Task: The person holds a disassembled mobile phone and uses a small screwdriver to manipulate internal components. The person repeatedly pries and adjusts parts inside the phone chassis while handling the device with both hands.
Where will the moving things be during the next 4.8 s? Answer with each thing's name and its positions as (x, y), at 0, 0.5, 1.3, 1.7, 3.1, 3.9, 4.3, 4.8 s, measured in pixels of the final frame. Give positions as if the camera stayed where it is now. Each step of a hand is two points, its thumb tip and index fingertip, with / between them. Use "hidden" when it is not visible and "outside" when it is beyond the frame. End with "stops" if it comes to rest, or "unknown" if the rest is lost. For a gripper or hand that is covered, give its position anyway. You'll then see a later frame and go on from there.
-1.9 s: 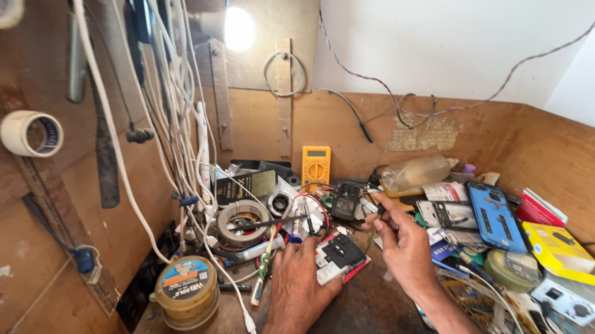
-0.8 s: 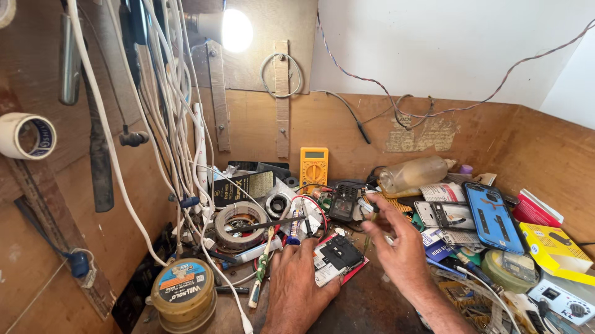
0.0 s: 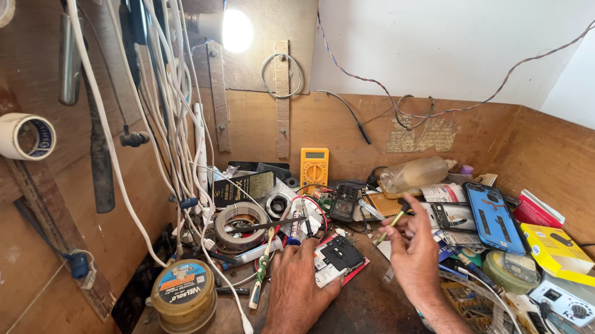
small yellow screwdriver with black cap: (390, 225) (401, 226) (396, 223) (370, 214) (355, 221) (359, 217) stops
flat red cardboard package: (354, 271) (349, 276) (336, 252) (329, 241) stops
right hand: (390, 230)/(406, 195) (400, 226)/(424, 197) (393, 226)/(414, 196) (367, 219)/(382, 191) (351, 223)/(359, 192) (351, 223)/(361, 192) (350, 225)/(363, 195) (360, 209)/(367, 188)

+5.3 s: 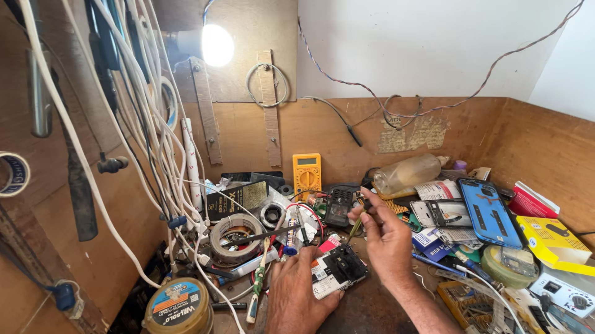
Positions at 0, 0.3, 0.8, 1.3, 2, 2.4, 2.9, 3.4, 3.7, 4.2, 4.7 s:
right hand: (358, 217)/(362, 193) (358, 216)/(361, 194) (353, 219)/(361, 194) (361, 218)/(368, 190) (366, 228)/(380, 196) (364, 231)/(375, 199) (353, 235)/(364, 206) (357, 237)/(365, 205) stops

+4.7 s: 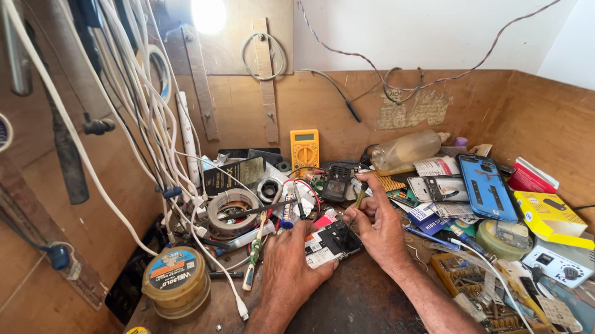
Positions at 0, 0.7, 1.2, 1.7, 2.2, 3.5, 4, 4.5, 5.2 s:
right hand: (350, 211)/(359, 176) (357, 199)/(365, 174) (363, 196)/(366, 172) (356, 198)/(362, 175) (360, 196)/(363, 173) (354, 205)/(367, 172) (343, 211)/(356, 177) (354, 207)/(369, 173) (348, 211)/(363, 179)

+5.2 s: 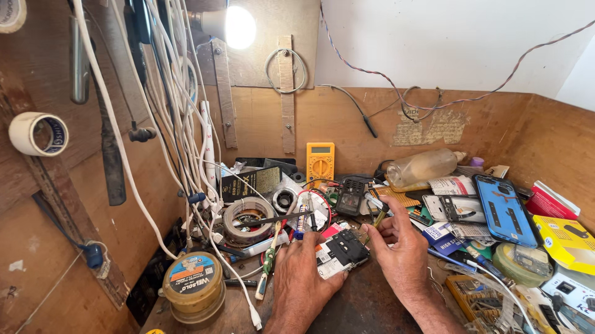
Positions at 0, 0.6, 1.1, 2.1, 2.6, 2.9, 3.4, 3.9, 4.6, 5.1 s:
small yellow screwdriver with black cap: (377, 222) (374, 223) (376, 222) (375, 225) (375, 223) (377, 224) (375, 223) (379, 225) (391, 219) (382, 231)
right hand: (367, 228)/(383, 197) (363, 233)/(376, 200) (368, 229)/(381, 198) (378, 219)/(381, 192) (377, 219)/(382, 193) (379, 218)/(383, 194) (375, 219)/(382, 196) (378, 220)/(387, 193) (390, 221)/(408, 190) (369, 232)/(369, 238)

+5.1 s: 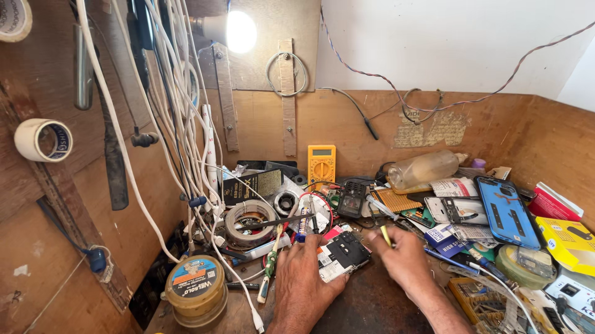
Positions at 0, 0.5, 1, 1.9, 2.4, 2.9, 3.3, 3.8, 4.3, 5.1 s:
disassembled black and white mobile phone: (341, 257) (341, 256) (341, 256) (340, 255) (336, 249) stops
small yellow screwdriver with black cap: (385, 234) (381, 234) (379, 235) (397, 225) (383, 224) (393, 216) (387, 220) (405, 204) (394, 214) (375, 264)
flat red cardboard package: (332, 234) (332, 234) (332, 234) (332, 234) (356, 262) stops
left hand: (343, 280)/(320, 239) (343, 280)/(320, 239) (344, 280)/(320, 238) (342, 277)/(320, 239) (340, 271)/(317, 234) stops
right hand: (372, 235)/(372, 241) (368, 240)/(369, 247) (366, 240)/(364, 243) (388, 221)/(377, 224) (388, 217)/(383, 219) (392, 216)/(390, 209) (386, 220)/(386, 217) (414, 212)/(405, 206) (407, 217)/(389, 206) (370, 264)/(372, 256)

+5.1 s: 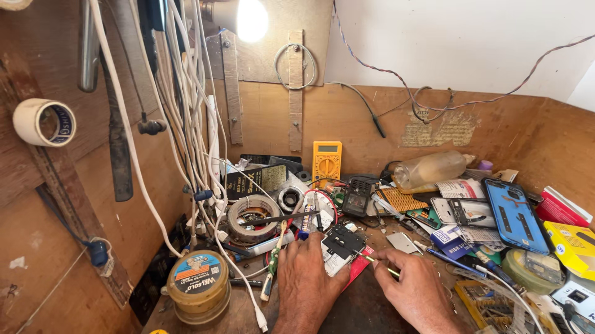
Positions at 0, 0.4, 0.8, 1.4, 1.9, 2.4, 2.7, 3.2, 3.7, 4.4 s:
disassembled black and white mobile phone: (338, 250) (338, 249) (338, 249) (340, 251) (342, 251) (343, 251) (342, 249) (345, 243) (372, 237) (393, 246)
small yellow screwdriver with black cap: (382, 267) (381, 270) (369, 273) (377, 263) (389, 259) (388, 261) (393, 257) (425, 249) (433, 248) (434, 249)
flat red cardboard package: (358, 265) (358, 265) (358, 265) (358, 265) (358, 265) (358, 265) (358, 265) (349, 275) (346, 281) (305, 277)
left hand: (347, 270)/(322, 239) (347, 269)/(322, 239) (348, 269)/(322, 240) (348, 272)/(322, 236) (348, 270)/(335, 238) (348, 270)/(327, 229) (352, 267)/(325, 227) (348, 277)/(323, 237) (360, 246)/(371, 227) (371, 256)/(386, 240)
right hand: (377, 267)/(379, 259) (375, 271)/(378, 262) (367, 276)/(369, 263) (377, 266)/(380, 256) (387, 257)/(390, 246) (383, 258)/(391, 242) (389, 257)/(397, 241) (422, 247)/(431, 240) (430, 245)/(438, 239) (431, 246)/(440, 242)

